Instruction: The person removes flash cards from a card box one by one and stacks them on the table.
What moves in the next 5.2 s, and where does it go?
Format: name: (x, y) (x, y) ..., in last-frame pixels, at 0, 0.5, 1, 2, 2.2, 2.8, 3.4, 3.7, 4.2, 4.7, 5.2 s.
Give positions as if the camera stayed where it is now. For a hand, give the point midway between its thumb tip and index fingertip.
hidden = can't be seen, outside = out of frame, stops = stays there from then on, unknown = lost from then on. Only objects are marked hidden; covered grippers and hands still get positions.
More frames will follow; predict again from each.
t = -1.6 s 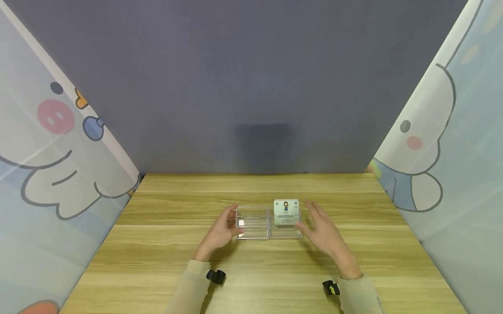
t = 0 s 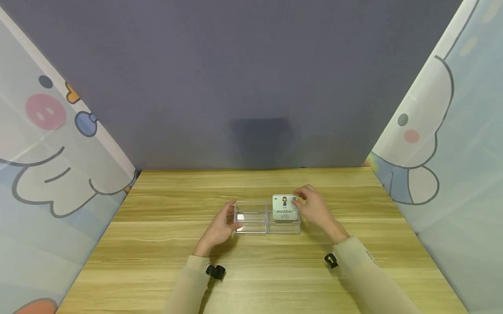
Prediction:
right hand: (294, 200) (292, 202) (293, 201) (294, 197) (294, 195) (294, 193) (294, 191) (295, 190) (295, 191) stops

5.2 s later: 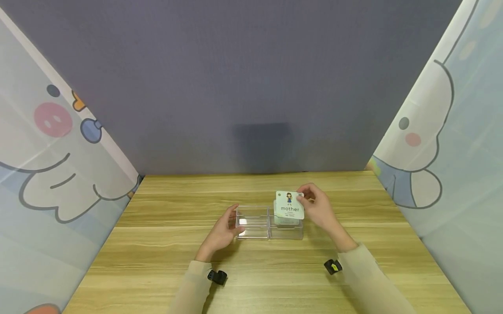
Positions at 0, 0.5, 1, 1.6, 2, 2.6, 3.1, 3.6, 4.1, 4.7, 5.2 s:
"mother" flash card: (290, 205) (292, 209) (292, 212) (292, 216) (293, 220) (295, 224) (296, 229) (295, 236) (294, 241) (292, 246) (291, 251)
right hand: (299, 197) (302, 201) (303, 205) (302, 210) (303, 213) (306, 219) (306, 224) (304, 229) (301, 235) (298, 240) (297, 245)

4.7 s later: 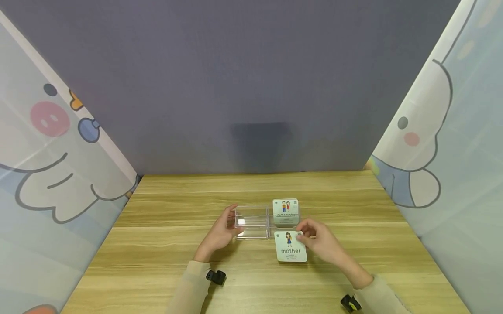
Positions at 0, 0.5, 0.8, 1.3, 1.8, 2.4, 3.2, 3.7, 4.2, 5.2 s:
"mother" flash card: (291, 246) (290, 250) (288, 254) (287, 257) (287, 259) (285, 262) stops
right hand: (297, 240) (296, 245) (295, 249) (293, 251) (293, 253) (291, 258) (291, 260) (293, 251) (295, 244) (296, 230)

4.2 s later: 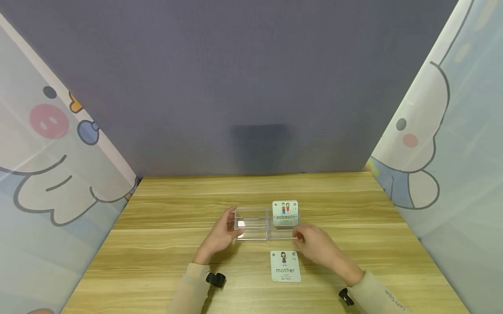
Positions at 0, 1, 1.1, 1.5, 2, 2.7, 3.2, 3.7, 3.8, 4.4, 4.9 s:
right hand: (295, 246) (296, 231) (297, 229) (295, 225) (296, 217) (295, 211) (295, 206) (295, 203) (295, 203) (293, 208) (293, 208)

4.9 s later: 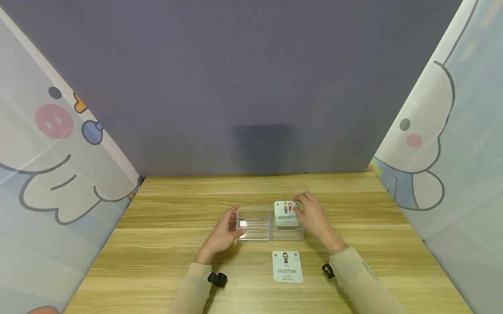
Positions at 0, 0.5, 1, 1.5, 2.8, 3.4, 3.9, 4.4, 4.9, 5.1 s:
"parents" flash card: (287, 214) (287, 213) (287, 213) (288, 211) (288, 208) (288, 206) (289, 204) (290, 206) (289, 209) (289, 210)
right hand: (295, 208) (295, 208) (296, 208) (296, 205) (295, 202) (296, 199) (297, 198) (297, 199) (298, 201) (297, 203)

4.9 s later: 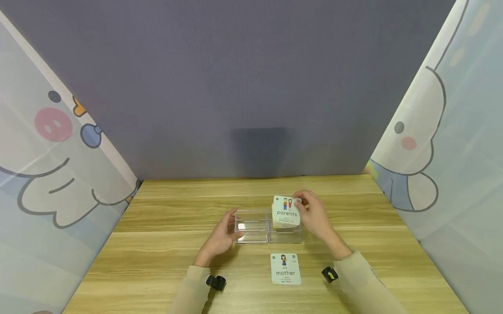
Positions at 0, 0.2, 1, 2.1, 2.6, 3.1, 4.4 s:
"parents" flash card: (287, 210) (287, 211) (289, 217) (291, 226) (291, 230) (290, 236) (288, 245)
right hand: (295, 203) (295, 205) (296, 210) (299, 217) (300, 223) (298, 229) (295, 239)

